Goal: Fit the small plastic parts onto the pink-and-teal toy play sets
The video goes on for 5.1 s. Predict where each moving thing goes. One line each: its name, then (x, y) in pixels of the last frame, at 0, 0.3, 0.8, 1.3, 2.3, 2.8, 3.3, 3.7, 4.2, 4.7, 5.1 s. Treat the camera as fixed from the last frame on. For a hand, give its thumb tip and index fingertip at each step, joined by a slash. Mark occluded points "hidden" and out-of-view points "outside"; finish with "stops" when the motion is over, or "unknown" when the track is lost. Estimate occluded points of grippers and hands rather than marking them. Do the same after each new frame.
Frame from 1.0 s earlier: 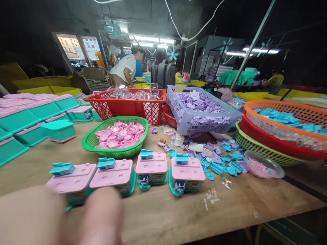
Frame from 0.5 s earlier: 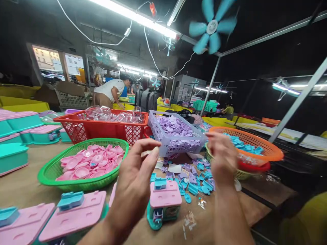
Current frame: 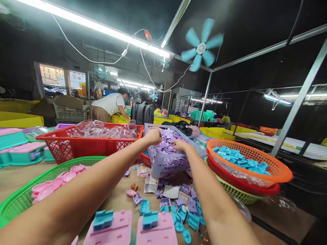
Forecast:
small purple plastic toy part: hidden hidden hidden hidden hidden hidden hidden hidden hidden outside (156, 223)
left hand: (161, 139)/(160, 140) (165, 148)/(164, 146) (173, 131)/(172, 134) (171, 134)/(170, 137) (172, 128)/(170, 134) (171, 130)/(170, 135) unknown
right hand: (170, 147)/(170, 145) (169, 151)/(168, 149) (173, 136)/(174, 136) (169, 152)/(170, 150) (170, 133)/(171, 134) (173, 152)/(174, 150) (168, 129)/(170, 131) (167, 155)/(167, 150) outside outside outside/(156, 234)

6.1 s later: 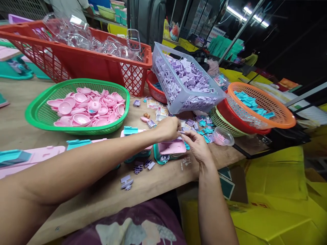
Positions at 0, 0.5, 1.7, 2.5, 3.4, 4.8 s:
small purple plastic toy part: (180, 133) (180, 134) hidden hidden (176, 140) (176, 140)
small purple plastic toy part: (150, 165) (150, 165) (147, 131) (146, 128) (142, 133) (142, 133)
small purple plastic toy part: (138, 168) (138, 168) (138, 168) (138, 168) (127, 164) (103, 140)
left hand: (178, 134)/(179, 134) (179, 137)/(179, 133) (139, 130)/(142, 130) (140, 138)/(144, 129) (112, 157)/(114, 147) (96, 148)/(99, 139)
right hand: (182, 135)/(181, 135) (182, 137)/(181, 136) (144, 127)/(145, 129) (143, 134)/(141, 131) (129, 164)/(125, 163) (100, 142)/(98, 144)

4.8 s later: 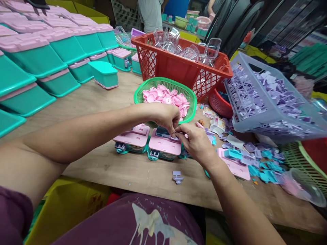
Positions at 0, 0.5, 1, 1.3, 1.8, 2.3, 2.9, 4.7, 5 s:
small purple plastic toy part: (177, 178) (177, 178) (169, 165) (139, 118) (140, 124) (139, 127) (139, 127) (139, 127) hidden
bunch of pink oval toy dishes: hidden hidden hidden hidden hidden hidden hidden (178, 96) (244, 203)
left hand: (173, 137)/(173, 130) (173, 134)/(173, 126) (159, 129)/(158, 127) (141, 115)/(142, 115) (139, 131)/(140, 128) (140, 116)/(139, 117) (160, 111)/(154, 111) (186, 93)/(184, 99) (279, 213)/(253, 210)
right hand: (177, 134)/(175, 134) (180, 143)/(177, 135) (171, 173)/(170, 168) (141, 129)/(143, 125) (140, 131)/(139, 131) (154, 108)/(153, 108) (158, 107)/(159, 104) (192, 78)/(202, 78) (308, 132)/(296, 122)

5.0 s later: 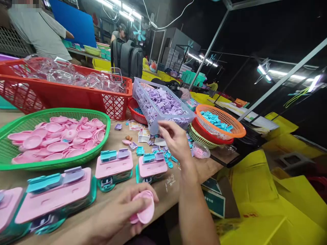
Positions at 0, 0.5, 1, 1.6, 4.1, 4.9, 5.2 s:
bunch of pink oval toy dishes: (142, 208) (172, 200) (172, 194) (173, 193) (174, 192) (173, 194) (173, 196)
left hand: (157, 199)/(157, 205) (176, 197)/(179, 195) (174, 198)/(180, 197) (175, 197)/(180, 197) (179, 195)/(181, 198) (179, 192)/(181, 195) (179, 191)/(182, 195)
right hand: (160, 128)/(155, 123) (172, 158)/(167, 154) (168, 157)/(166, 154) (178, 147)/(174, 147) (196, 150)/(196, 150) (197, 146)/(198, 148) (196, 151)/(196, 151)

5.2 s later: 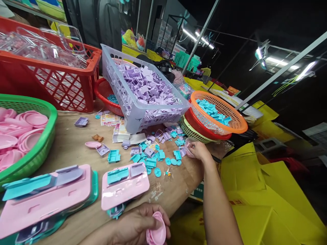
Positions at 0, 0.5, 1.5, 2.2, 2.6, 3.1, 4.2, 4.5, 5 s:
bunch of pink oval toy dishes: (156, 230) (156, 232) (156, 232) (156, 232) (155, 232) (155, 229) outside hidden hidden
left hand: (166, 224)/(169, 224) (165, 225)/(169, 225) (165, 225)/(170, 225) (164, 226)/(169, 224) (165, 225)/(170, 226) (164, 226)/(169, 225) outside outside outside
right hand: (189, 149)/(189, 150) (181, 152)/(181, 155) (163, 174)/(157, 169) (156, 182)/(155, 183) (170, 170)/(169, 171) (174, 141)/(172, 140) (160, 192)/(163, 191) (157, 204)/(161, 201) (151, 211)/(152, 202)

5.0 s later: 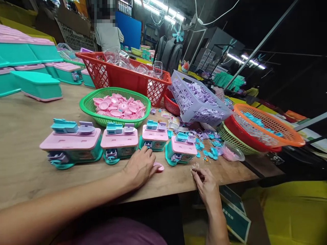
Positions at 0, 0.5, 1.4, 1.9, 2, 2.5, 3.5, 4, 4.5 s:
pink oval toy dish: (159, 167) (165, 170) (170, 179) (169, 178) (168, 177) (169, 175) (182, 144) (182, 144) (182, 147)
tiny pink plastic peg: hidden (195, 169) (177, 182) (171, 175) (170, 174) (170, 174) hidden hidden hidden
left hand: (159, 165)/(151, 163) (161, 164)/(161, 164) (169, 176)/(167, 177) (167, 176)/(166, 177) (166, 176)/(166, 177) (167, 176)/(167, 177) (177, 149)/(183, 147) stops
right hand: (194, 171)/(192, 170) (197, 173)/(195, 170) (182, 188)/(180, 184) (173, 180)/(170, 178) (173, 180)/(170, 179) (171, 177)/(168, 179) (182, 150)/(180, 148) (185, 149)/(182, 147) (184, 148)/(183, 150)

